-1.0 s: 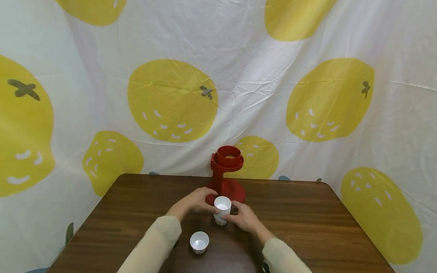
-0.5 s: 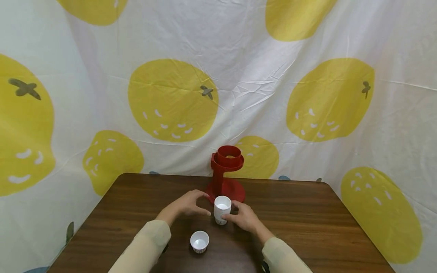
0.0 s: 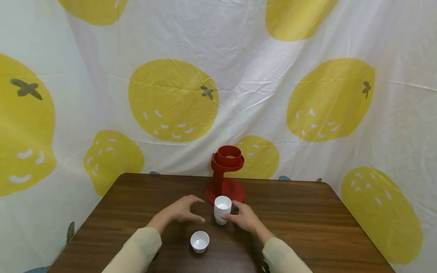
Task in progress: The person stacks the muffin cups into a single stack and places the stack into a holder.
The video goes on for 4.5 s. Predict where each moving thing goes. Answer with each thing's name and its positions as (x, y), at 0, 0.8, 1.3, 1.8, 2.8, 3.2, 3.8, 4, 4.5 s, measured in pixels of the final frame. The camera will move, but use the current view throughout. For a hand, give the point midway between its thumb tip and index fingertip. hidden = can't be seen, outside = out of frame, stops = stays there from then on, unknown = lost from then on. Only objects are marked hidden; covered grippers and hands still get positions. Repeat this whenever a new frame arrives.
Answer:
white paper muffin cup: (199, 242) (199, 242) (199, 242) (199, 242) (202, 226) (204, 219) (207, 207) (208, 205) (213, 198)
left hand: (207, 207) (205, 216) (205, 225) (204, 233) (206, 220) (207, 213) (210, 203) (211, 201) (216, 195)

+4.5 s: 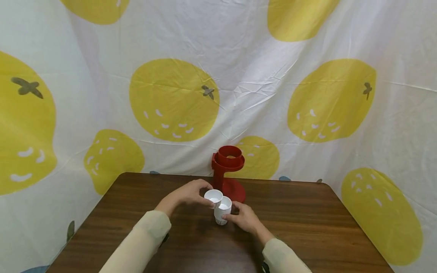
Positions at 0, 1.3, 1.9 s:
white paper muffin cup: (214, 198) (224, 198) (224, 202)
left hand: (216, 195) (226, 195) (226, 198)

